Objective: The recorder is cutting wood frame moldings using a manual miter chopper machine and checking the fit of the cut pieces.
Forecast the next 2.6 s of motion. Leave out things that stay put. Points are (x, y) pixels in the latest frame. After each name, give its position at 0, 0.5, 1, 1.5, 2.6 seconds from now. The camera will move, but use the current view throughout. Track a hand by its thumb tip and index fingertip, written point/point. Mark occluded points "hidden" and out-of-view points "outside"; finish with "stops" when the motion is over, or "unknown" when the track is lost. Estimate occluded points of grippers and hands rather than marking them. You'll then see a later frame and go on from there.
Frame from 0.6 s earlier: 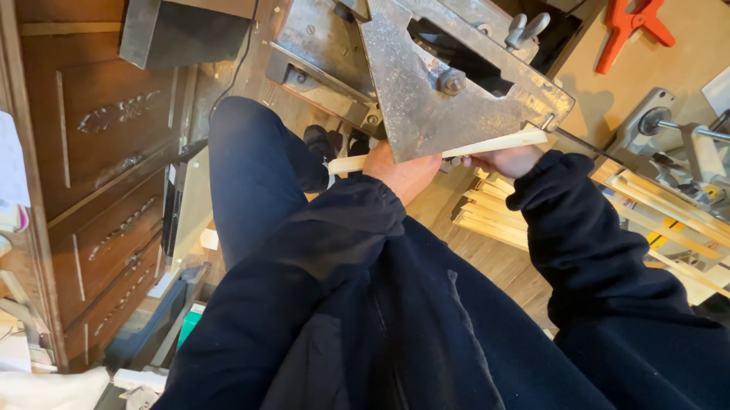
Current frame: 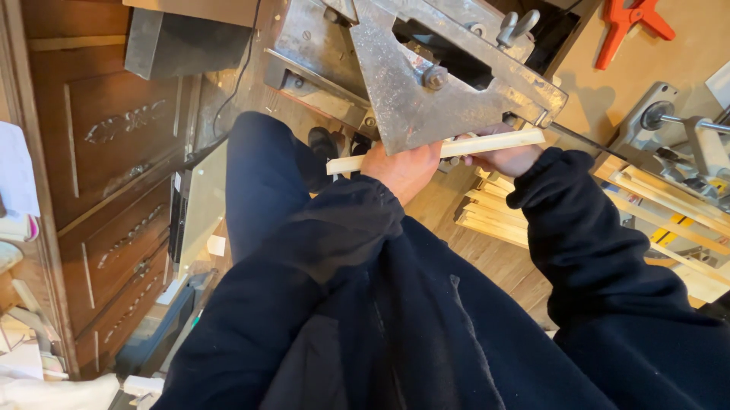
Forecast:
right hand: (463, 144)/(453, 151) (466, 146)/(458, 152) (467, 147)/(465, 156) (471, 151)/(455, 148) (472, 158)/(449, 136)

